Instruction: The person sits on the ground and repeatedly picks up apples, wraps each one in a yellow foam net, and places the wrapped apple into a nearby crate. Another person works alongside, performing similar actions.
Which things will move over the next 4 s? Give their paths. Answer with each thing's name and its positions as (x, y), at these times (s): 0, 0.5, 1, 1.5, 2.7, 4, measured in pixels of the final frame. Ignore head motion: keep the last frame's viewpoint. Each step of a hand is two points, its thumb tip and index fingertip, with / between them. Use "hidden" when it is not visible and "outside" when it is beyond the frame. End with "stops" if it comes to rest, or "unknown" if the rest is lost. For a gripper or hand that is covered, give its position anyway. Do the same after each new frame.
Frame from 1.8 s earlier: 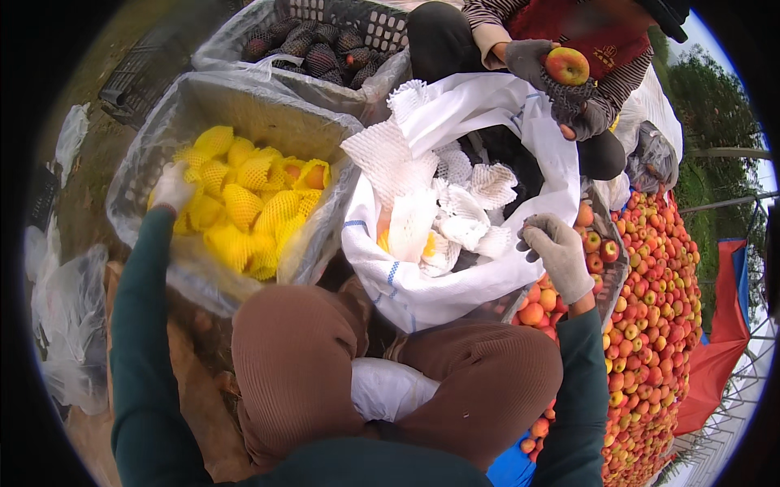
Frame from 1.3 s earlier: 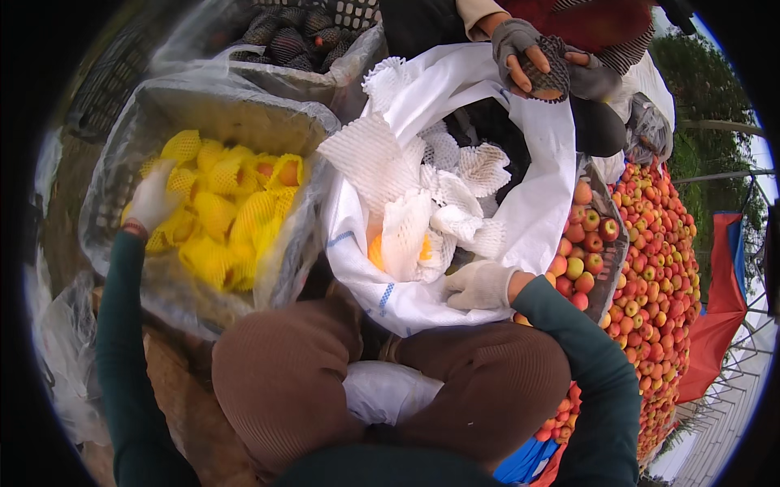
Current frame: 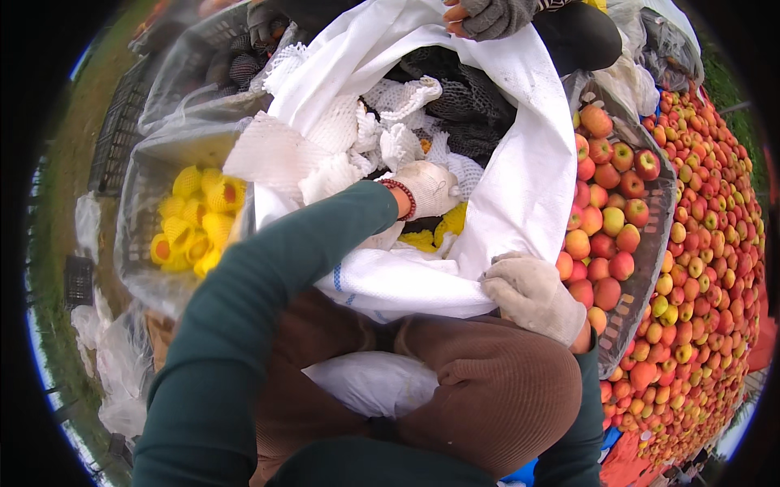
yellow foam net: (441, 229) (414, 212) (476, 191) (358, 332) (370, 400) (402, 342)
white woven sack of foam nets: (414, 164) (410, 159) (408, 144) stops
left hand: (455, 200)/(447, 186) (403, 188)/(405, 179) (420, 148)/(443, 111) (359, 214)/(378, 145) (134, 287)/(348, 147) (305, 379)/(372, 233)
right hand: (493, 290)/(491, 286) (487, 286)/(481, 279) (578, 207)/(564, 181) (436, 234)/(436, 166) (489, 121)/(395, 122) (525, 221)/(529, 201)

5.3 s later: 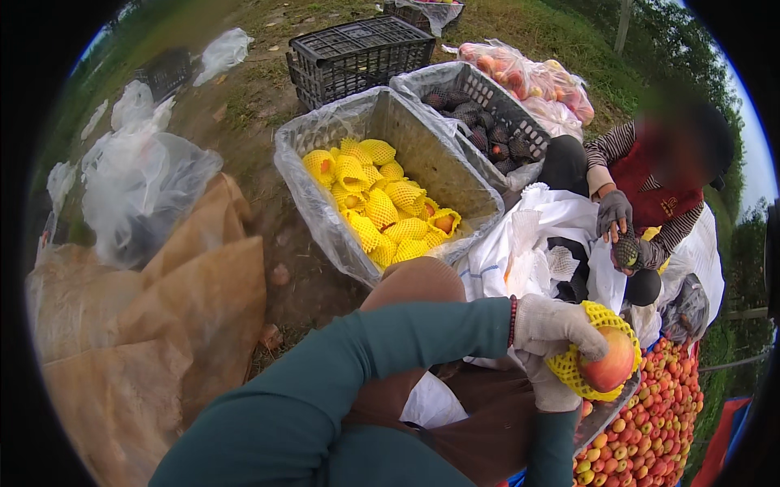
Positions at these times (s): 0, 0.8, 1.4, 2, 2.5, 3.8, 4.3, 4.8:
yellow foam net: (594, 351) (604, 297) (460, 160) (378, 151) (385, 155) stops
red apple: (607, 359) (595, 292) (455, 153) (376, 153) hidden hidden hidden hidden
white woven sack of foam nets: (542, 262) (542, 262) (542, 262) (527, 296) (537, 289) (521, 296) (521, 296) (540, 278)
left hand: (596, 357)/(621, 348) (596, 303)/(600, 263) (464, 154)/(465, 137) (385, 168)/(382, 148) (541, 302)/(542, 305) (481, 331)/(493, 327) (467, 335)/(461, 332) (521, 301)/(515, 299)
right hand: (562, 350)/(555, 337) (620, 325)/(629, 323) (571, 331)/(569, 327) (495, 337)/(493, 340) (531, 305)/(528, 309) (490, 331)/(486, 329) (483, 335)/(482, 329) (580, 299)/(587, 294)

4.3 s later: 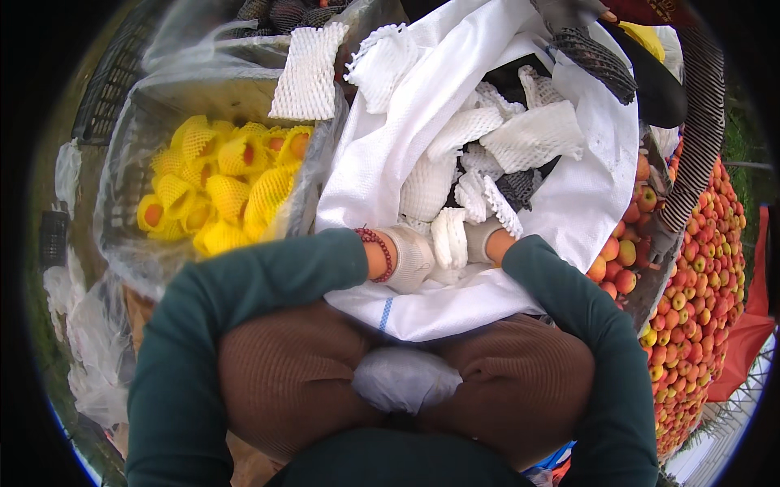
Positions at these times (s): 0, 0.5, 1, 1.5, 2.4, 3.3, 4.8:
yellow foam net: hidden (565, 180) (622, 349) outside (592, 441) outside (631, 329)
white woven sack of foam nets: (473, 170) (486, 151) stops
left hand: (418, 278)/(410, 273) (441, 254)/(437, 238) (611, 420)/(669, 317) outside (591, 442)/(618, 430) outside/(544, 422) (637, 412)/(664, 318)
right hand: (449, 246)/(446, 234) (569, 170)/(576, 146) (655, 369)/(676, 298) outside (614, 442)/(637, 406) (558, 478)/(574, 448) (676, 303)/(660, 246)

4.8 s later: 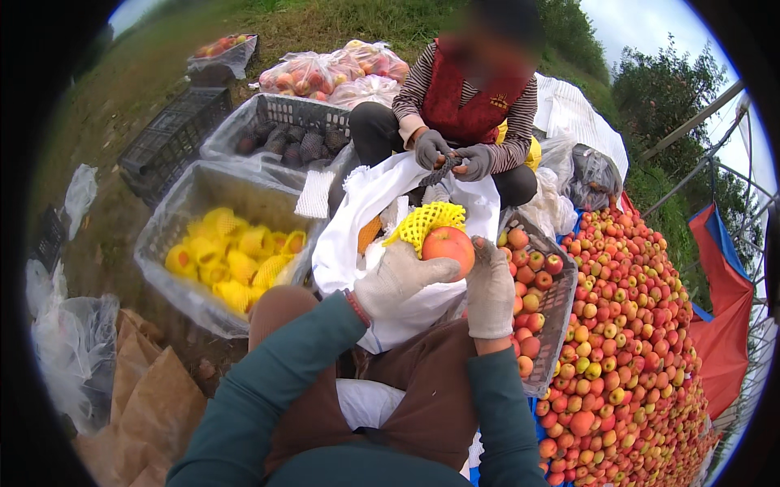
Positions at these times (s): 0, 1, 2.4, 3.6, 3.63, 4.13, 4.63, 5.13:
yellow foam net: (423, 225) (465, 240) hidden hidden hidden hidden hidden hidden
red apple: (447, 253) (446, 237) hidden hidden hidden hidden hidden hidden
left hand: (457, 261)/(452, 232) (458, 245)/(447, 201) (393, 267)/(400, 268) (411, 299)/(413, 292) (418, 295)/(420, 289) (398, 281)/(402, 276) (408, 304)/(406, 301) (429, 241)/(423, 228)
right hand: (496, 251)/(478, 235) (500, 273)/(510, 258) (403, 311)/(400, 312) (438, 316)/(431, 324) (437, 315)/(431, 324) (436, 315)/(431, 322) (434, 315)/(427, 323) (465, 274)/(457, 274)

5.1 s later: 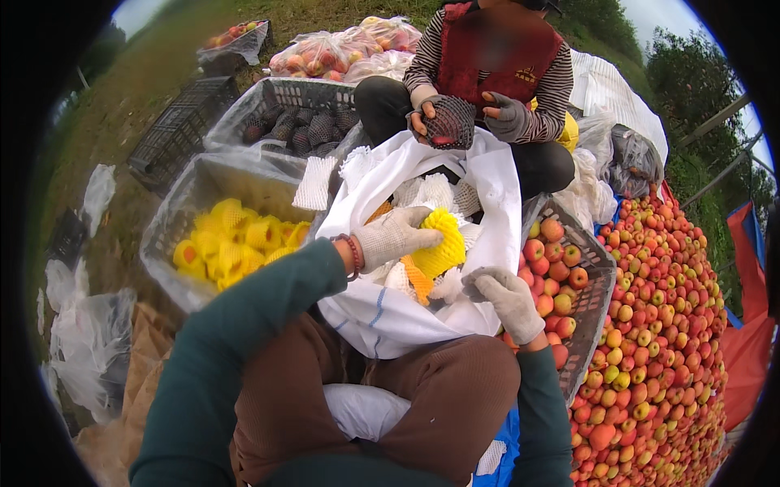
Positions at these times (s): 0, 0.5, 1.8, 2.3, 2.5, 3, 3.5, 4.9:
yellow foam net: (439, 242) (444, 269) (428, 323) (450, 367) (412, 362) (419, 412) (404, 434) (424, 289)
left hand: (438, 240)/(435, 222) (428, 254)/(439, 226) (455, 280)/(471, 271) (463, 304)/(478, 292) (422, 301)/(442, 291) (360, 422)/(406, 388) (345, 434)/(420, 403) (442, 320)/(452, 299)
right hand: (481, 282)/(471, 280) (467, 263)/(476, 231) (467, 361)/(467, 325) (487, 455)/(497, 433) (446, 427)/(432, 401) (481, 378)/(448, 361) (460, 382)/(424, 378) (540, 347)/(535, 306)

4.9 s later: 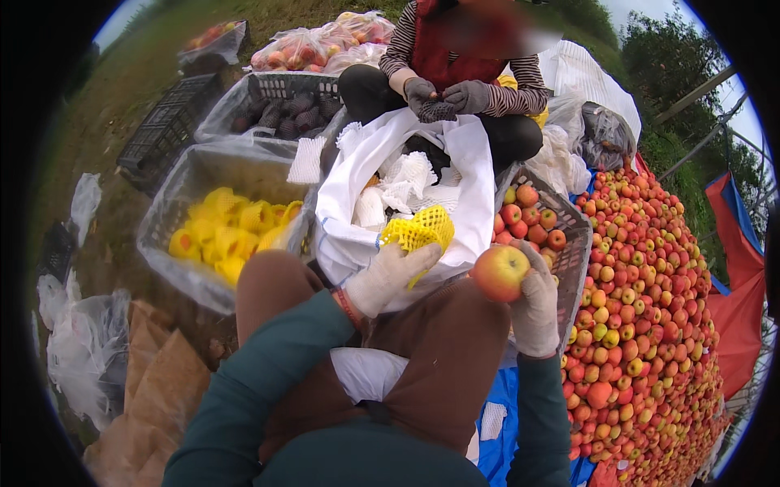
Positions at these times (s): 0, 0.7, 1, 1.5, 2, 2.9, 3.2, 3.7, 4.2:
yellow foam net: (418, 234) (436, 272) (403, 332) (293, 218) (280, 194) (252, 196) hidden hidden hidden
red-yellow apple: (501, 273) (452, 262) (400, 362) (289, 215) (274, 193) (249, 197) hidden hidden hidden
left hand: (437, 259)/(443, 244) (396, 276)/(448, 251) (309, 390)/(386, 351) (309, 241)/(287, 175) (275, 191)/(272, 168) (258, 195)/(255, 177) (356, 186)/(368, 177) (356, 233)/(344, 236) (333, 238)/(332, 237)
right hand: (526, 273)/(517, 244) (506, 258)/(488, 241) (407, 336)/(409, 302) (320, 276)/(311, 265) (354, 198)/(357, 191) (444, 152)/(441, 150) (447, 171)/(442, 171) (376, 211)/(372, 210) (433, 233)/(428, 232)

